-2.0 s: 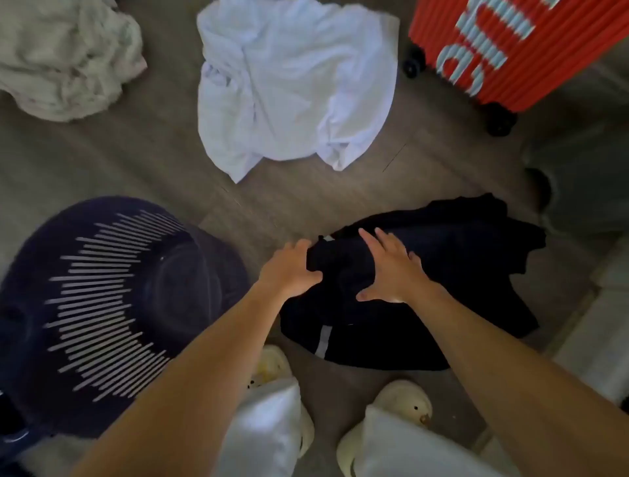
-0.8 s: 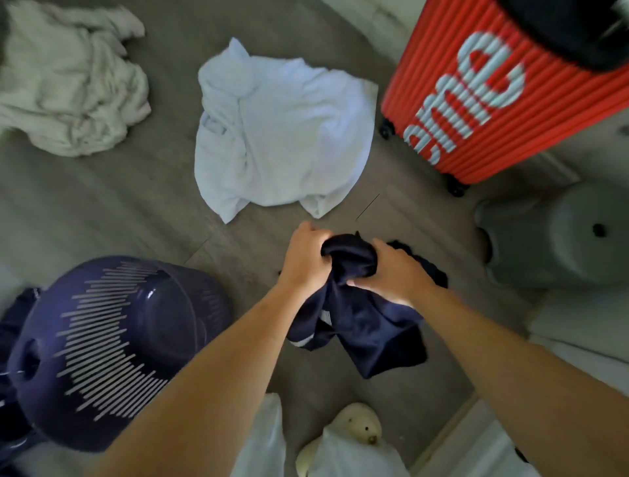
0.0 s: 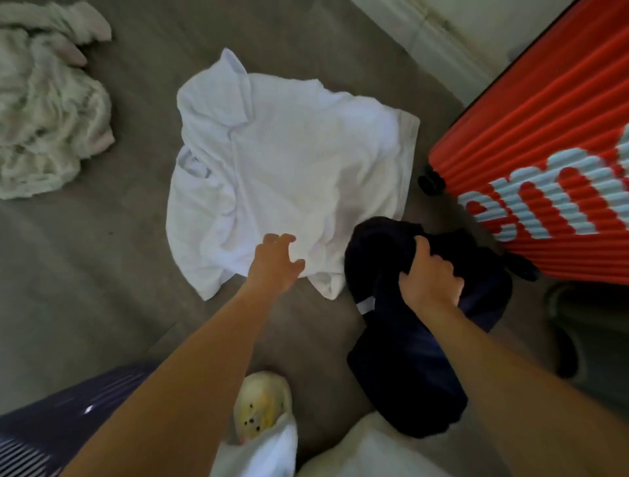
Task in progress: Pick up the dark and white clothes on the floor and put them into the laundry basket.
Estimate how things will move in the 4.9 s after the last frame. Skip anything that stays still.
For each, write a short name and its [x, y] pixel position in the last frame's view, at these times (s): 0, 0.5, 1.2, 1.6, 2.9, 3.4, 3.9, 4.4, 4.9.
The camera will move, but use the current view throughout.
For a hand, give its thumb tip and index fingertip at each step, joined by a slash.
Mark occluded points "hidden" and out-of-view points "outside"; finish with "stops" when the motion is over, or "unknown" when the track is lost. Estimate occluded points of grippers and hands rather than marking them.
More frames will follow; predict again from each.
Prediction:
navy garment with grey stripe: [418, 320] [415, 304] [332, 361] hidden hidden hidden outside [81, 469] [140, 416]
white T-shirt: [287, 177] [287, 183] [203, 406] hidden hidden hidden outside outside [86, 457]
left hand: [302, 260]/[292, 236] [293, 246]/[311, 234] [217, 262]/[202, 297] unknown
right hand: [402, 273]/[418, 239] [374, 268]/[383, 241] [309, 330]/[382, 241] unknown

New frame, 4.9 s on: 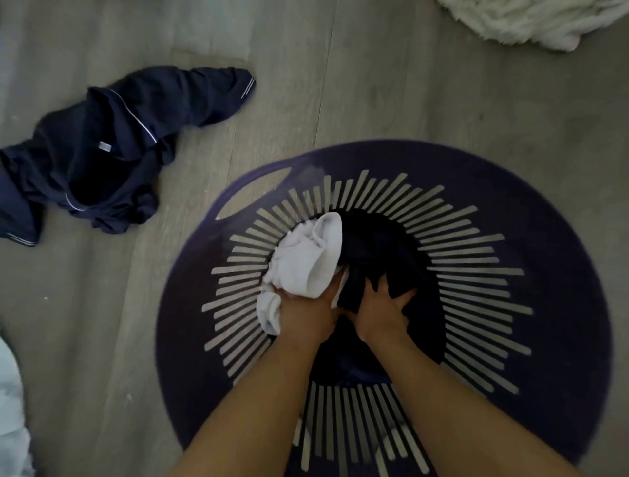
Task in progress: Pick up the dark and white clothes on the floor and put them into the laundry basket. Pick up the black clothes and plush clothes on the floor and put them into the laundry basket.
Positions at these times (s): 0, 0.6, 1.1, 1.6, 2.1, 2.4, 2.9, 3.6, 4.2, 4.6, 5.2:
navy garment with grey stripe: [378, 285] [423, 319] stops
white T-shirt: [303, 264] [294, 298] stops
cream and pink plush garment: [536, 20] [536, 20] [536, 20] [536, 20] [536, 20] [536, 20] [536, 20] [536, 20] [536, 20] [536, 20] outside

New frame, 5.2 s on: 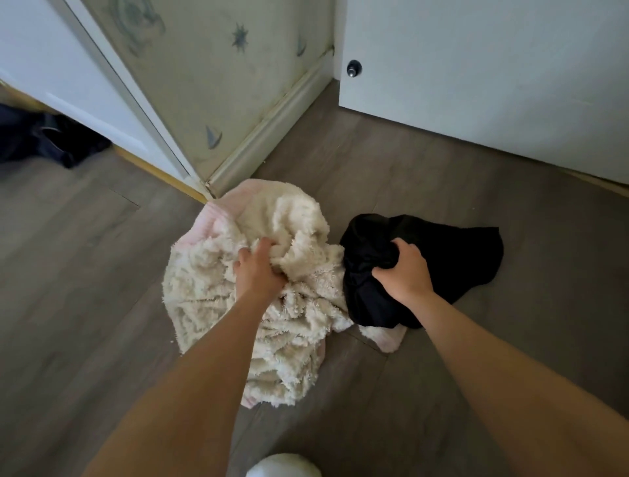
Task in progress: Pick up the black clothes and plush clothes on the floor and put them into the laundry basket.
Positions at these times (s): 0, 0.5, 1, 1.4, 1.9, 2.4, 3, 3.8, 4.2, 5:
black garment: [413, 264] [380, 255] hidden hidden hidden hidden hidden outside outside outside
cream and pink plush garment: [260, 290] [235, 247] hidden hidden hidden hidden hidden outside outside outside
left hand: [273, 274]/[273, 243] [236, 248]/[232, 181] unknown
right hand: [375, 267]/[380, 256] [372, 237]/[381, 219] unknown

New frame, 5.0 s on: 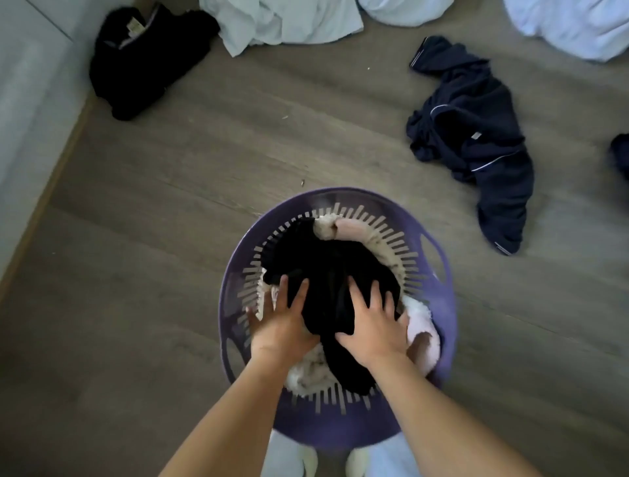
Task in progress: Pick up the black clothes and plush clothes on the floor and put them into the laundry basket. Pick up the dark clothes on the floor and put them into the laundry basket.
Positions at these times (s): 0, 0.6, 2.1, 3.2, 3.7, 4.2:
cream and pink plush garment: [310, 364] [300, 332] hidden hidden hidden hidden
navy polo shirt with white trim: [474, 138] [474, 138] [474, 138] [474, 138] [474, 138] [478, 152]
left hand: [322, 333]/[305, 277] [301, 376]/[305, 340] unknown
right hand: [336, 330]/[353, 276] [342, 368]/[337, 321] unknown

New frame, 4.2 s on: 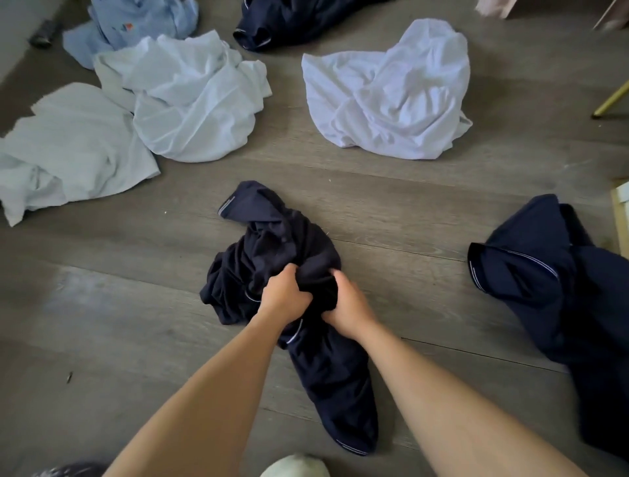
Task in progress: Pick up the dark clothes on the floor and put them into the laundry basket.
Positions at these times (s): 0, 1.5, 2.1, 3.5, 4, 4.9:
navy polo shirt with white trim: [295, 295] [409, 271] [413, 253] hidden hidden outside
navy polo shirt with white trim: [560, 300] [559, 301] [542, 250] hidden hidden outside
left hand: [306, 294]/[300, 274] [409, 270]/[427, 241] [409, 245]/[417, 209] unknown
right hand: [321, 312]/[327, 273] [528, 302]/[552, 296] [566, 232]/[599, 209] unknown

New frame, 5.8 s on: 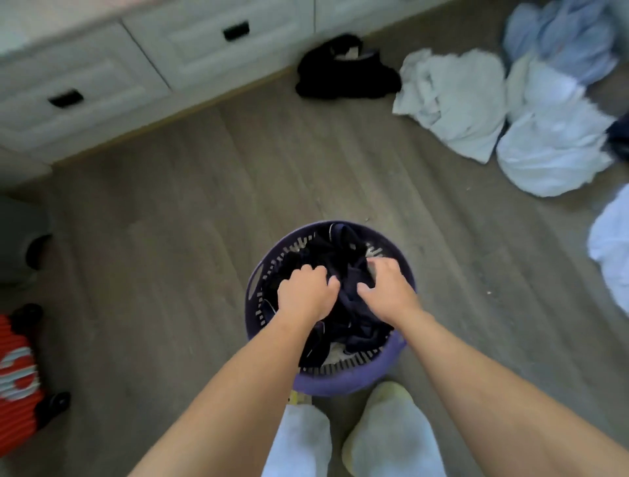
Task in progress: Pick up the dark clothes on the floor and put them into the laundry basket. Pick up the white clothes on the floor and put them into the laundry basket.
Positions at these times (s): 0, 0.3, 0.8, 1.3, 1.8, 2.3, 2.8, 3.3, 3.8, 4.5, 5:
crumpled white shirt: [552, 133] [552, 133] [552, 133] [552, 133] [552, 133] [552, 133] [546, 141] [552, 138] [624, 137] outside outside
left hand: [332, 271]/[322, 274] [424, 156]/[403, 190] unknown
right hand: [359, 283]/[368, 259] [484, 189]/[489, 168] unknown

